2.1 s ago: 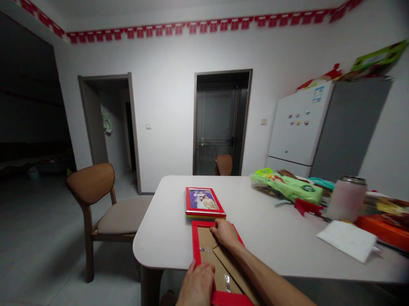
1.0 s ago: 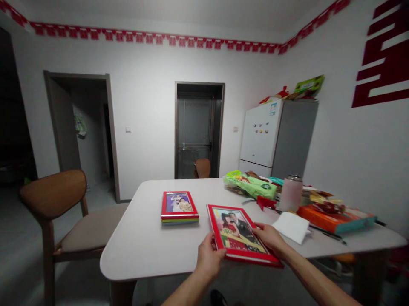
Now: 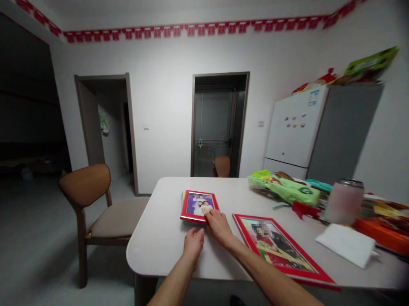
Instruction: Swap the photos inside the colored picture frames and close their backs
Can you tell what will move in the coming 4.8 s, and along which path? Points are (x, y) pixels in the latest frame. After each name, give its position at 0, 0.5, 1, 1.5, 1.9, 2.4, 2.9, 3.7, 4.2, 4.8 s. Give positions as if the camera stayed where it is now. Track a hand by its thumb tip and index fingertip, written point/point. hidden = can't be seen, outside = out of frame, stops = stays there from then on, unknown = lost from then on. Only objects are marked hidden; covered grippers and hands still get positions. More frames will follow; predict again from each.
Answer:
red picture frame: (199, 207) (213, 248) (215, 264) (214, 265) (215, 265) (214, 265) (213, 265) (214, 265) stops
brown frame backing board: hidden hidden (218, 265) (216, 265) (215, 266) (212, 263) (211, 259) (209, 262) (211, 261) (166, 256)
purple wedding photo: (200, 205) (217, 246) hidden hidden hidden hidden hidden hidden hidden (214, 261)
right hand: (209, 224)/(204, 217) (224, 229)/(221, 216) (232, 257)/(226, 250) (234, 258)/(226, 247) (228, 250)/(223, 250) (218, 291)/(210, 289) (196, 252)/(194, 252) (215, 260)/(212, 247) (224, 262)/(215, 247) (233, 256)/(231, 246)

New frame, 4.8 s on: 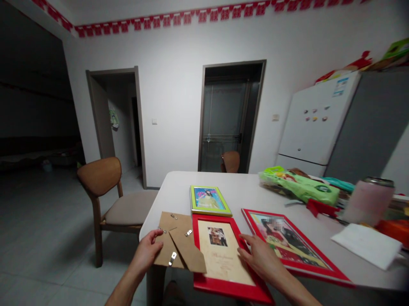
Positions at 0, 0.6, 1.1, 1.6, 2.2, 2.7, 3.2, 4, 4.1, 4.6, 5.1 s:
red picture frame: (224, 253) (225, 254) (227, 244) (229, 248) (229, 255) (229, 255) (229, 255) (229, 253) (229, 253) (225, 251) (229, 252)
purple wedding photo: (221, 250) (221, 250) (224, 239) (197, 233) (195, 245) (194, 244) (213, 233) (228, 245) (228, 246) (224, 247) (224, 248)
left hand: (161, 242)/(163, 232) (159, 240)/(159, 228) (260, 288)/(246, 247) (191, 241)/(191, 220) (178, 259)/(178, 244) (193, 280)/(198, 249) (203, 235)/(204, 227) (222, 297)/(217, 257) (220, 298)/(219, 258) (220, 299)/(221, 262) (158, 267)/(161, 241)
right hand: (241, 246)/(239, 237) (246, 248)/(242, 232) (243, 232)/(244, 216) (244, 237)/(244, 222) (247, 245)/(243, 241) (208, 244)/(203, 234) (228, 229)/(220, 225) (237, 229)/(228, 225) (235, 229)/(227, 227) (231, 232)/(235, 232) (176, 263)/(178, 245)

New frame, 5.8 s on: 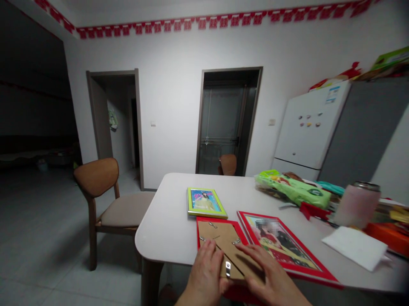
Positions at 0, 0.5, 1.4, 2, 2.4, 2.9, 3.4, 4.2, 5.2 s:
red picture frame: (225, 255) (220, 250) (219, 249) (218, 250) (217, 252) (217, 252) (217, 255) (238, 232) (276, 234)
brown frame backing board: (222, 247) (221, 247) (221, 245) (219, 244) (214, 246) (213, 246) (212, 250) (249, 229) hidden
left hand: (227, 285)/(222, 253) (225, 295)/(218, 264) (220, 300)/(213, 258) (217, 299)/(212, 263) (215, 299)/(211, 263) (215, 302)/(211, 260) outside/(210, 267) (240, 269)/(236, 249) (245, 246)/(238, 232)
right hand: (250, 276)/(233, 246) (239, 268)/(232, 255) (232, 270)/(221, 262) (217, 257)/(207, 250) (207, 245)/(199, 244) (202, 237)/(201, 243) (209, 226)/(209, 227) (243, 249)/(227, 250) (278, 225)/(271, 217)

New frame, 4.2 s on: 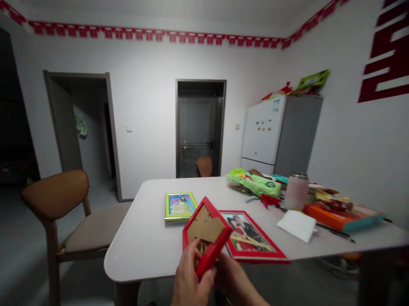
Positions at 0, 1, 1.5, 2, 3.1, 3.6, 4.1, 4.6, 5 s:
red picture frame: (206, 234) (242, 229) (246, 231) stops
green picture frame: (181, 206) (181, 206) (181, 209) (179, 227) (190, 259) stops
brown frame backing board: hidden hidden hidden hidden (184, 253) (180, 253) (178, 253) (177, 251) (173, 252)
blue photo of woman in gown: (181, 205) (181, 205) (181, 208) (182, 225) hidden hidden hidden hidden hidden
left hand: (208, 271)/(205, 251) (217, 246)/(211, 233) (178, 226)/(179, 225) (177, 237)/(175, 224) outside/(197, 273) outside/(183, 291) outside/(182, 290) outside/(183, 289) outside/(184, 284)
right hand: (212, 249)/(199, 254) (243, 220)/(238, 213) (187, 227)/(185, 224) (190, 221)/(188, 211) (210, 253)/(207, 247) (203, 243)/(200, 244) (192, 279)/(187, 280) (176, 256)/(173, 257) (174, 245)/(173, 247)

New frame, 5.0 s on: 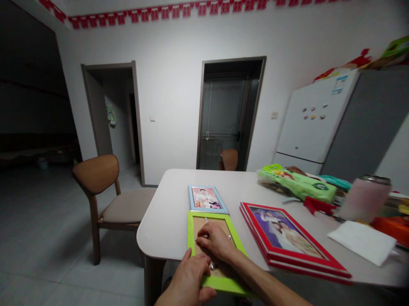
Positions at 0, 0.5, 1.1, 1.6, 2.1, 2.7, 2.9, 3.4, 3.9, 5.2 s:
green picture frame: (217, 250) (217, 251) (217, 250) (226, 259) (219, 250) (227, 243) (222, 242) (229, 248) stops
brown frame backing board: (215, 245) (215, 246) (217, 245) (205, 237) (166, 236) stops
blue photo of woman in gown: hidden hidden hidden hidden (217, 248) (222, 240) (218, 234) (190, 240) (196, 243) hidden
left hand: (215, 300)/(215, 274) (214, 300)/(214, 267) (212, 299)/(212, 268) (186, 233)/(184, 224) (154, 236)/(156, 227) (214, 258)/(210, 233) (244, 266)/(243, 240) (169, 243)/(168, 229) (171, 251)/(174, 241) (204, 252)/(197, 231)
right hand: (201, 234)/(200, 236) (207, 221)/(206, 221) (225, 259)/(218, 243) (214, 238)/(209, 228) (235, 244)/(233, 230) (240, 233)/(238, 217) (236, 228)/(236, 211) (245, 238)/(237, 227) (241, 241)/(236, 233) unknown

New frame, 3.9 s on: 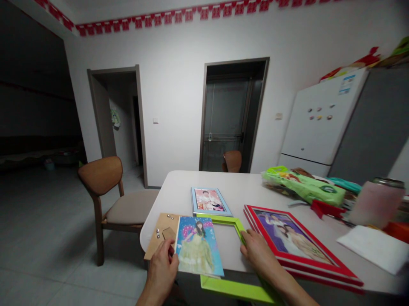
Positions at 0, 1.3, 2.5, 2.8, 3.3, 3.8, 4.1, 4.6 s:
green picture frame: (233, 254) (232, 252) (232, 252) (232, 252) (226, 250) stops
brown frame backing board: (163, 235) (163, 235) (173, 235) (183, 232) (231, 249) (228, 247) stops
blue photo of woman in gown: (199, 246) hidden (229, 248) (229, 248) hidden hidden hidden hidden
left hand: (174, 253)/(177, 243) (207, 254)/(200, 233) (157, 262)/(162, 238) (174, 258)/(178, 235) (228, 283)/(224, 259) (228, 300)/(218, 264) (225, 298)/(216, 256) (222, 297)/(214, 256)

